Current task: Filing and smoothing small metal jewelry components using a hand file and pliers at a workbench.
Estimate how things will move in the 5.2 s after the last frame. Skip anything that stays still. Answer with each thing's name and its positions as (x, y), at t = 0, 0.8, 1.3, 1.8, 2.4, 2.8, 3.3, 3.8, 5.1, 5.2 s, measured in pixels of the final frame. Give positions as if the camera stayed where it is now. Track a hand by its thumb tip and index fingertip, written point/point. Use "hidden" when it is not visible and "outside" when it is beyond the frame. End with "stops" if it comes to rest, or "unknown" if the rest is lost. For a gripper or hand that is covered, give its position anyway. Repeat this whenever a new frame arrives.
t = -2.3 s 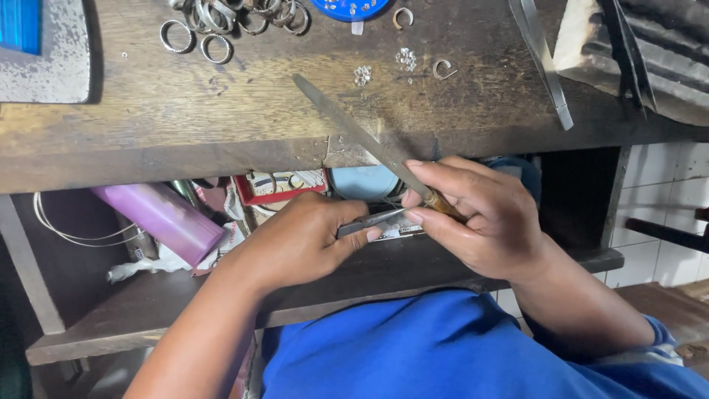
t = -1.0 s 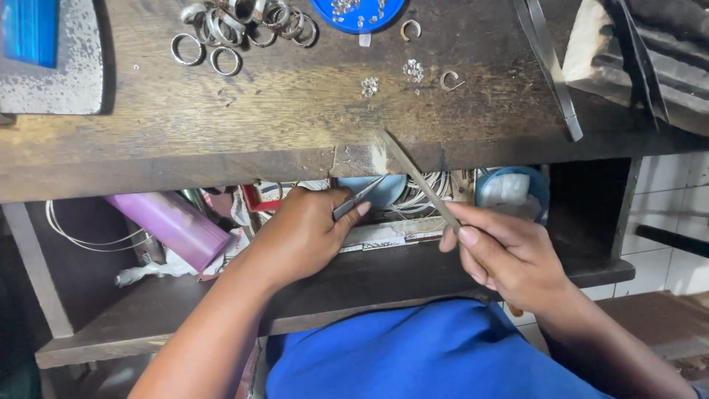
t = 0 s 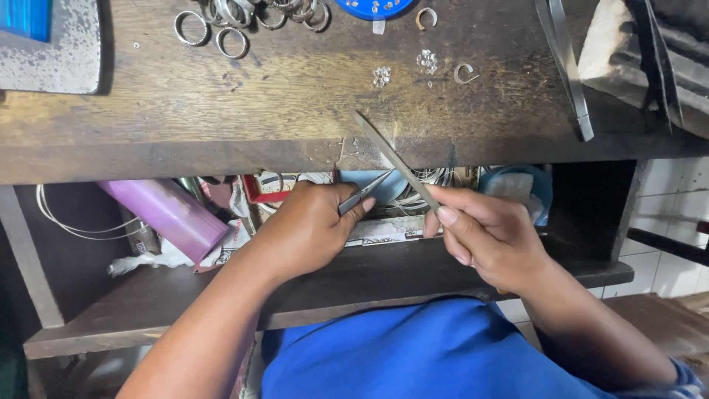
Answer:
hand file with wooden handle: (419, 186) (415, 141) (430, 149) (525, 45) (543, 23) (534, 25) (487, 34) outside (419, 10) (431, 4)
needle-nose pliers: (354, 201) (366, 220) (373, 221) (327, 197) (265, 70) (259, 71) (223, 52) (217, 52) (227, 58) (228, 60)
left hand: (366, 194)/(347, 227) (382, 227)/(359, 234) (390, 230)/(359, 236) (366, 199)/(335, 230) (334, 72)/(325, 125) (328, 78)/(319, 122) (302, 65)/(297, 107) (291, 56)/(276, 123) (308, 74)/(296, 119) (311, 75)/(295, 122)
right hand: (444, 212)/(422, 188) (421, 210)/(429, 144) (433, 209)/(443, 142) (503, 102)/(512, 26) (522, 86)/(551, 7) (506, 94)/(539, 7) (463, 102)/(495, 19) (408, 64)/outside (447, 92)/(461, 29) (450, 92)/(465, 20)

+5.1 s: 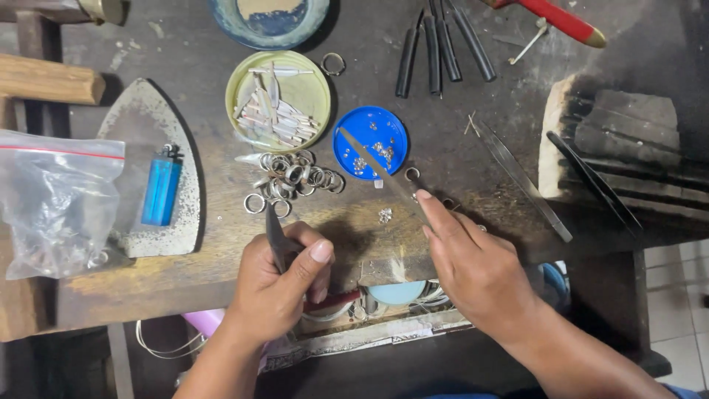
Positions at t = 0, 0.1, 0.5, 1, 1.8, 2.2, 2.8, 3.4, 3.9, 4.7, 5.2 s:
hand file with wooden handle: (397, 186) (404, 182) (412, 173) (490, 199) (497, 187) (495, 226) (470, 250) (474, 239) (461, 240) (459, 234) (458, 245)
needle-nose pliers: (278, 242) (279, 243) (287, 257) (286, 267) (283, 270) (390, 319) (400, 310) (399, 312) (399, 315) stops
left hand: (327, 245)/(321, 270) (329, 245)/(321, 271) (333, 255)/(326, 282) (335, 261)/(329, 284) (336, 265)/(330, 288) (416, 326)/(396, 336) (413, 317)/(400, 316) (413, 317)/(388, 330) (415, 321)/(389, 341) (417, 326)/(398, 337) (416, 325)/(398, 339)
right hand: (427, 231)/(425, 198) (430, 231)/(427, 192) (430, 225)/(432, 186) (463, 224)/(478, 166) (470, 227)/(482, 165) (471, 255)/(469, 198) (449, 278)/(444, 222) (461, 276)/(452, 217) (449, 294)/(439, 230) (446, 301)/(442, 231) (446, 304)/(437, 237)

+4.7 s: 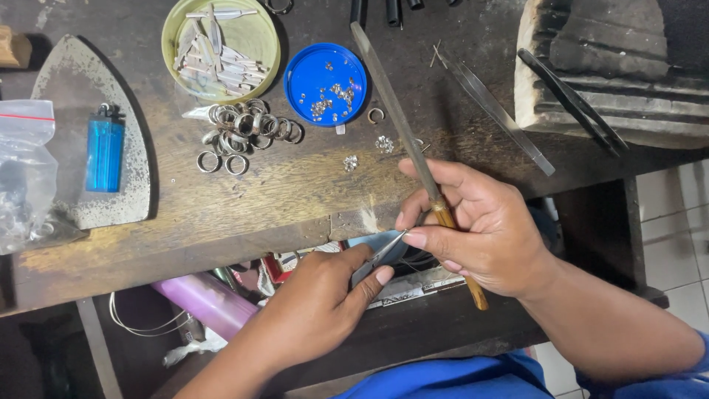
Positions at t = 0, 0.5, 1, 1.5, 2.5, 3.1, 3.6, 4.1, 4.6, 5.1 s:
needle-nose pliers: (369, 266) (369, 268) (370, 271) (370, 271) (367, 270) (366, 266) (367, 268) (366, 267) (365, 266) (353, 278)
left hand: (387, 272)/(370, 286) (386, 271)/(370, 288) (391, 277)/(370, 293) (393, 278)/(373, 292) (390, 274)/(374, 289) (385, 269)/(367, 289) (387, 273)/(371, 282) (387, 272)/(366, 283) (383, 270)/(369, 279) (366, 280)/(349, 299)
right hand: (410, 238)/(402, 164) (411, 241)/(398, 172) (415, 241)/(404, 172) (413, 244)/(403, 171) (410, 241)/(400, 170) (412, 239)/(405, 168) (410, 240)/(405, 172) (410, 241)/(406, 173) (409, 240)/(405, 172) (425, 217)/(409, 158)

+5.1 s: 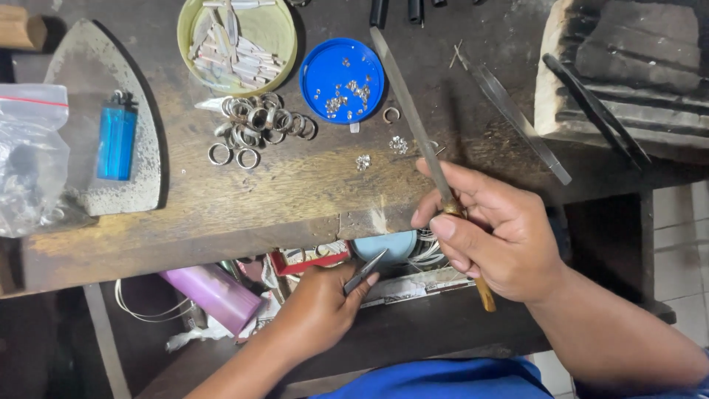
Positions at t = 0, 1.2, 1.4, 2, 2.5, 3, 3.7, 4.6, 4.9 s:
hand file with wooden handle: (434, 168) (428, 262) (440, 270) (448, 269) (449, 270) (443, 268) (425, 253) (390, 221) (388, 223)
needle-nose pliers: (359, 277) (362, 259) (362, 259) (363, 259) (362, 259) (361, 260) (361, 260) (363, 273) (366, 280)
left hand: (372, 280)/(353, 297) (361, 266)/(357, 267) (360, 266)/(358, 267) (367, 262)/(355, 275) (369, 260)/(355, 274) (369, 260)/(352, 277) (369, 260)/(352, 277) (380, 276)/(356, 295) (385, 287)/(360, 302)
right hand: (439, 222)/(425, 161) (457, 286)/(432, 255) (470, 295)/(444, 264) (483, 296)/(457, 265) (479, 300)/(455, 268) (477, 296)/(452, 267) (452, 271)/(428, 244) (406, 263)/(405, 222) (404, 262)/(404, 222)

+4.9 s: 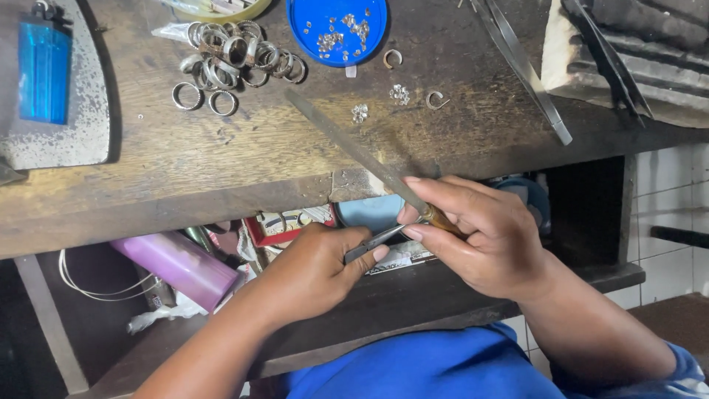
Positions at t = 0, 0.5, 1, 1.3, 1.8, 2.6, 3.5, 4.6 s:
hand file with wooden handle: (393, 182) (396, 176) (404, 168) (446, 232) (431, 242) (421, 228) (370, 207) (374, 207)
needle-nose pliers: (363, 247) (364, 247) (361, 240) (354, 229) (354, 228) (354, 228) (357, 260) (358, 265)
left hand: (384, 254)/(357, 271) (384, 254)/(363, 265) (378, 245)/(353, 262) (367, 229)/(350, 252) (368, 230)/(350, 251) (367, 231)/(349, 251) (375, 268)/(354, 272) (379, 273)/(350, 278)
right hand: (409, 225)/(413, 179) (411, 225)/(413, 178) (415, 218)/(422, 168) (469, 257)/(447, 222) (449, 260)/(425, 228) (445, 248)/(422, 217) (405, 250)/(395, 202) (407, 246)/(403, 206)

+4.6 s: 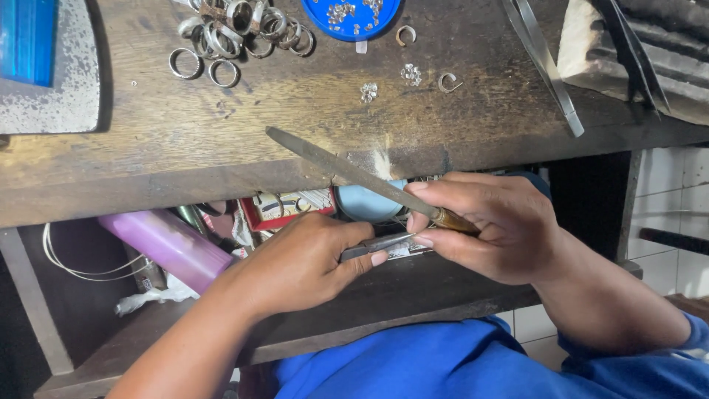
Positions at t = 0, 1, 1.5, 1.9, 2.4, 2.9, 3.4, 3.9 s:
hand file with wooden handle: (382, 188) (427, 152) (443, 239) (449, 241) (445, 231) (447, 232) (391, 159) (384, 186)
needle-nose pliers: (361, 249) (352, 218) (357, 213) (358, 213) (357, 213) (355, 213) (359, 234) (364, 247)
left hand: (383, 258)/(352, 263) (364, 221)/(336, 240) (366, 214)/(355, 226) (368, 214)/(351, 234) (368, 213)/(351, 234) (369, 214)/(347, 235) (378, 241)/(345, 256) (374, 254)/(349, 262)
right hand: (415, 231)/(414, 187) (449, 205)/(446, 155) (463, 258)/(440, 224) (468, 261)/(449, 230) (469, 254)/(447, 223) (474, 259)/(453, 225) (432, 218)/(423, 154) (421, 237)/(409, 179)

